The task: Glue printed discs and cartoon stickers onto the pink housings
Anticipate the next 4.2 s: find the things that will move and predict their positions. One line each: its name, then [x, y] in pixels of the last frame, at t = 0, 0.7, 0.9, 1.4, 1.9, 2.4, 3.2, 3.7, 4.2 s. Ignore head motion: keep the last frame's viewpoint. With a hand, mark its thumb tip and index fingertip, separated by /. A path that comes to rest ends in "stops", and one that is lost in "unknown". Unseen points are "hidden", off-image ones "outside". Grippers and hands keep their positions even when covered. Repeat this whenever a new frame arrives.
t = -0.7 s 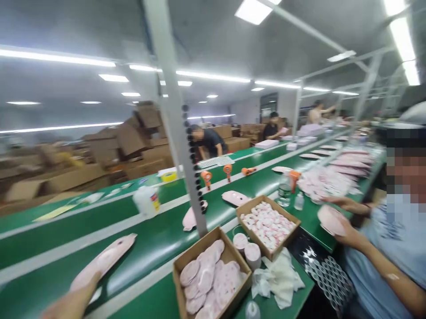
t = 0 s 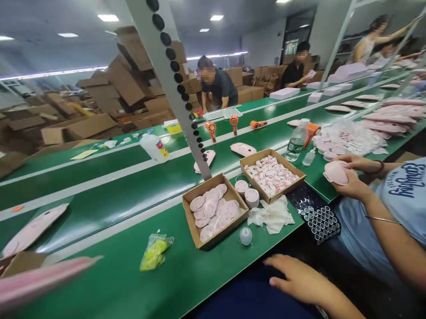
pink oval housing: hidden [166, 273] [142, 270] [184, 251] [157, 267] [168, 259] [188, 260] [200, 261] [214, 242]
small clear glue bottle: [246, 236] [246, 236] [246, 236] [252, 234] hidden hidden [232, 230] hidden hidden
pink printed disc: hidden hidden hidden hidden hidden [215, 207] [192, 266] [197, 268] [214, 254]
right hand: [274, 282]/[263, 261] outside/[198, 291] [252, 261]/[247, 252] [251, 239]/[255, 228] unknown

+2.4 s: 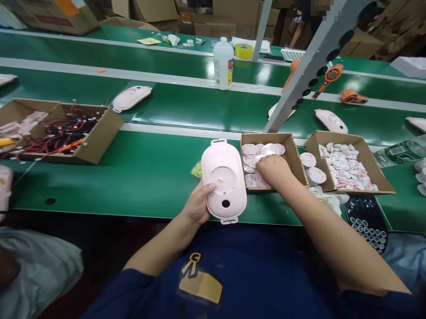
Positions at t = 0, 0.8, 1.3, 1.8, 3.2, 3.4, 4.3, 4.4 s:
pink oval housing: [224, 181] [248, 194] [249, 199] [269, 193] [266, 194] [269, 193] [258, 194] [256, 193]
small clear glue bottle: hidden [314, 200] hidden hidden [324, 246] [328, 252] [329, 248] [334, 212]
pink printed disc: [265, 163] [250, 201] [261, 207] [275, 205] [266, 211] [267, 214] [256, 201] [255, 199]
left hand: [217, 182]/[218, 166] [244, 204]/[245, 184] [249, 203]/[243, 190] [264, 206]/[268, 187] [258, 209]/[257, 186] [257, 214]/[261, 189] [255, 204]/[250, 183] [254, 201]/[250, 183]
right hand: [263, 167]/[261, 170] [254, 236]/[243, 209] [265, 217]/[259, 215] [278, 210]/[275, 205] [321, 252]/[322, 224] [326, 259]/[322, 237] [324, 252]/[338, 224] [321, 221]/[338, 203]

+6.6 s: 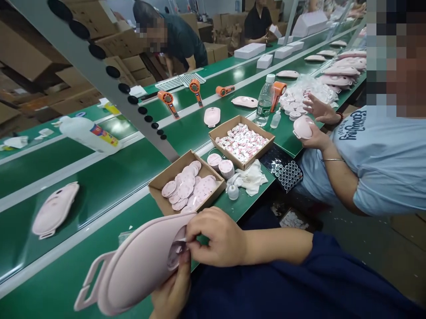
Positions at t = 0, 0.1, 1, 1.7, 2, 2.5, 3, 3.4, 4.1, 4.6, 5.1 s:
pink oval housing: hidden hidden [137, 244] [152, 250] [142, 263] [158, 254] [162, 261] [179, 248] [173, 254] stops
pink printed disc: [178, 250] [179, 247] [246, 141] hidden hidden hidden hidden hidden hidden hidden hidden
pink printed disc: hidden hidden hidden hidden hidden [164, 220] [166, 263] [175, 271] [174, 262] [177, 262] [179, 260]
right hand: [192, 240]/[191, 245] [196, 243]/[194, 247] [252, 141]/[253, 137] [191, 189]/[190, 195] unknown

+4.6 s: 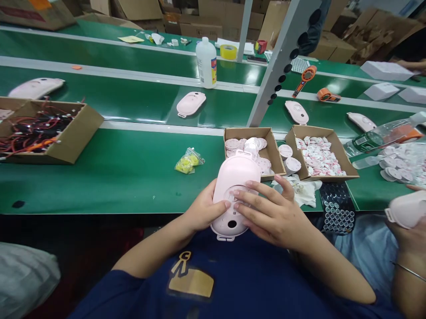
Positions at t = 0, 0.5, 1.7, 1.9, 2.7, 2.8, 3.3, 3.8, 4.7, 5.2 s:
pink oval housing: [235, 195] [234, 193] [220, 184] [228, 185] [241, 193] [241, 194] [242, 196] [243, 196] [210, 182] [216, 184]
small clear glue bottle: [278, 189] [278, 189] [278, 189] [282, 188] [280, 228] [280, 229] [281, 230] [281, 230] [280, 190] [278, 191]
pink printed disc: [235, 199] [235, 199] [220, 192] [228, 192] [240, 212] [240, 212] [240, 213] [240, 211] [209, 188] [215, 189]
left hand: [233, 201]/[233, 183] [232, 199]/[230, 180] [222, 191]/[214, 176] [227, 192]/[221, 178] [228, 215]/[234, 186] [228, 215]/[235, 185] [230, 215]/[234, 186] [234, 214]/[235, 186] [210, 186]/[202, 175] [218, 187]/[209, 177]
right hand: [245, 218]/[236, 208] [245, 221]/[240, 210] [318, 206]/[349, 200] [282, 193]/[290, 183] [282, 231]/[274, 209] [281, 231]/[274, 209] [283, 234]/[276, 212] [283, 234]/[276, 210] [275, 194]/[280, 185] [314, 162]/[312, 161]

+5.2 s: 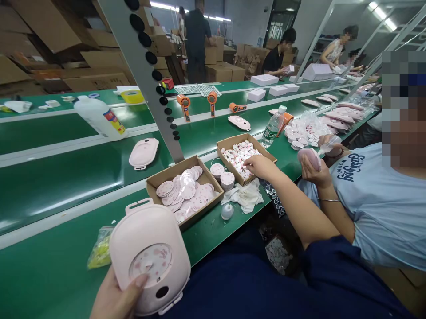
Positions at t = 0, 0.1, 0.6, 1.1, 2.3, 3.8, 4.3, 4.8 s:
pink oval housing: [150, 257] [151, 260] [149, 265] [153, 274] [172, 262] hidden hidden [134, 273]
pink printed disc: [150, 265] [152, 268] [150, 274] [155, 278] [177, 271] hidden hidden hidden
small cartoon sticker: hidden hidden hidden [239, 155] [174, 270] hidden hidden hidden
left hand: [149, 263]/[139, 254] [150, 268]/[138, 258] [142, 270]/[136, 266] [143, 285]/[139, 266] [166, 284]/[166, 243] unknown
right hand: [244, 168]/[244, 167] [237, 169]/[239, 166] [239, 174]/[238, 170] [238, 162]/[235, 158] [184, 270]/[189, 219] [298, 169]/[301, 161] [272, 201]/[270, 190] [204, 259]/[196, 221]

